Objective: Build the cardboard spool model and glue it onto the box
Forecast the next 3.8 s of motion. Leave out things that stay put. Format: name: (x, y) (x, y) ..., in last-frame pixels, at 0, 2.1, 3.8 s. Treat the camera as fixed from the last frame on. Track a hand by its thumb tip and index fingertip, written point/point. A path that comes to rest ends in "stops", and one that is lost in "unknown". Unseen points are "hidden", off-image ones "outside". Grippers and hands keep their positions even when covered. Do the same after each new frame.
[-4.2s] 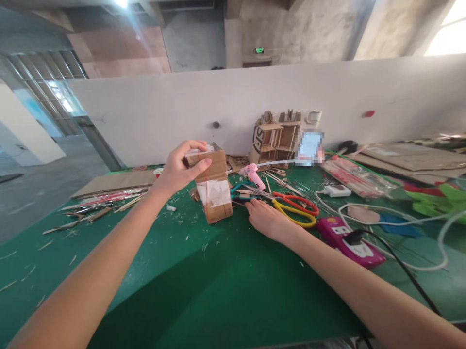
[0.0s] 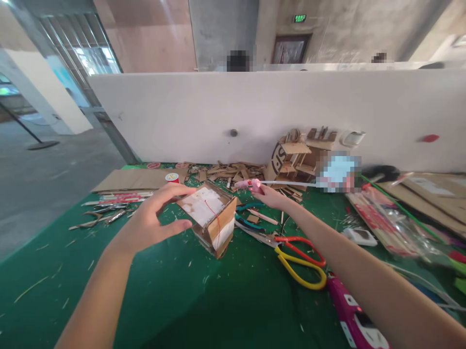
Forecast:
cardboard box model with white paper and red thread: (212, 219) (220, 230) (225, 198)
large scissors with yellow and red handles: (284, 251) (256, 261) hidden
left hand: (190, 220)/(195, 192) (225, 247)/(205, 215) (210, 193)/(220, 176)
right hand: (252, 194)/(251, 192) (265, 253)/(265, 246) unknown

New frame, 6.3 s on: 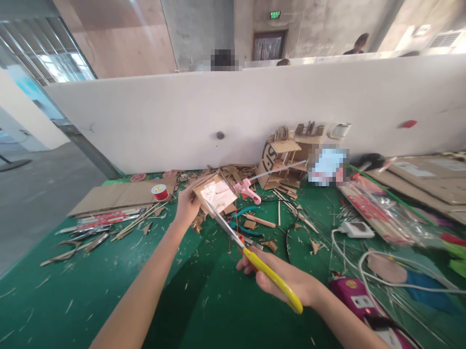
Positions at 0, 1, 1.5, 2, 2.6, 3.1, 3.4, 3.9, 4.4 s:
cardboard box model with white paper and red thread: (214, 194) (213, 196) (215, 198) (215, 200) (217, 202) (218, 204) (218, 203) (221, 206) (221, 206)
large scissors with yellow and red handles: (248, 252) (242, 253) (244, 257) (244, 257) (242, 260) stops
right hand: (255, 276)/(242, 270) (236, 267)/(251, 274) (239, 275)/(248, 275) (234, 267)/(252, 274) (234, 268)/(250, 276) (233, 270)/(250, 276) (232, 274)/(251, 279) stops

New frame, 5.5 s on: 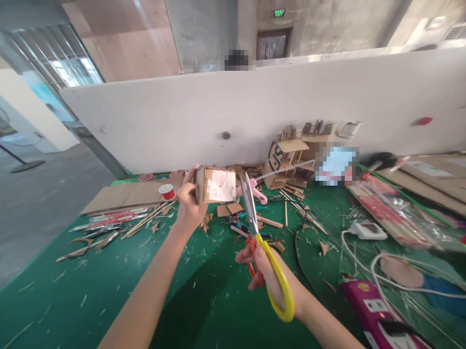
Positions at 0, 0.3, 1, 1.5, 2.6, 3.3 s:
large scissors with yellow and red handles: (259, 242) (253, 253) (252, 246) stops
left hand: (207, 192)/(196, 187) (214, 197)/(192, 180) (215, 199)/(194, 185) (215, 200)/(197, 184) (213, 201)/(192, 184) (211, 199)/(192, 184)
right hand: (253, 245)/(243, 259) (248, 265)/(240, 268) (244, 254)/(239, 260) (244, 254)/(245, 271) (245, 258)/(238, 270) (239, 252)/(248, 275)

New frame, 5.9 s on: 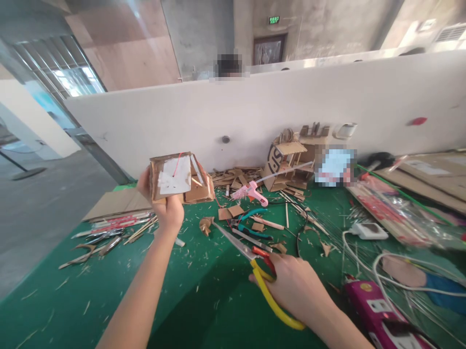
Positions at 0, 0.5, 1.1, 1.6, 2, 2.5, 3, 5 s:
cardboard box model with white paper and red thread: (210, 197) (213, 198) (215, 200) (204, 189) (221, 196) (220, 191) (225, 210) (228, 231)
large scissors with yellow and red handles: (256, 264) (248, 281) (248, 281) (248, 281) (248, 281) (245, 278) (247, 291) (167, 248)
right hand: (252, 272)/(266, 271) (240, 214)/(238, 219) (244, 195)/(244, 211) (256, 207)/(254, 220) (287, 201)/(290, 179) (251, 285)/(254, 270) (257, 302)/(251, 275) (270, 263)/(270, 258)

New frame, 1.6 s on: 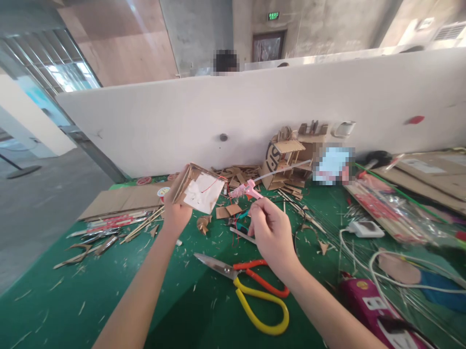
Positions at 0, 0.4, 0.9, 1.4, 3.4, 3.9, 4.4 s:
cardboard box model with white paper and red thread: (199, 189) (217, 196) (216, 191) (221, 211) (224, 232) (224, 232) (221, 230)
large scissors with yellow and red handles: (244, 281) (244, 281) (242, 279) (244, 292) (163, 249) (154, 264) (154, 264)
left hand: (198, 189)/(194, 168) (207, 194)/(206, 173) (207, 193)/(204, 169) (217, 195)/(215, 173) (161, 234)/(156, 242) (232, 246)/(216, 192) (220, 232)/(221, 199)
right hand: (253, 207)/(251, 220) (285, 201)/(288, 179) (248, 286)/(251, 270) (255, 302)/(248, 275) (267, 264)/(267, 258) (266, 244)/(258, 240) (243, 250)/(243, 244)

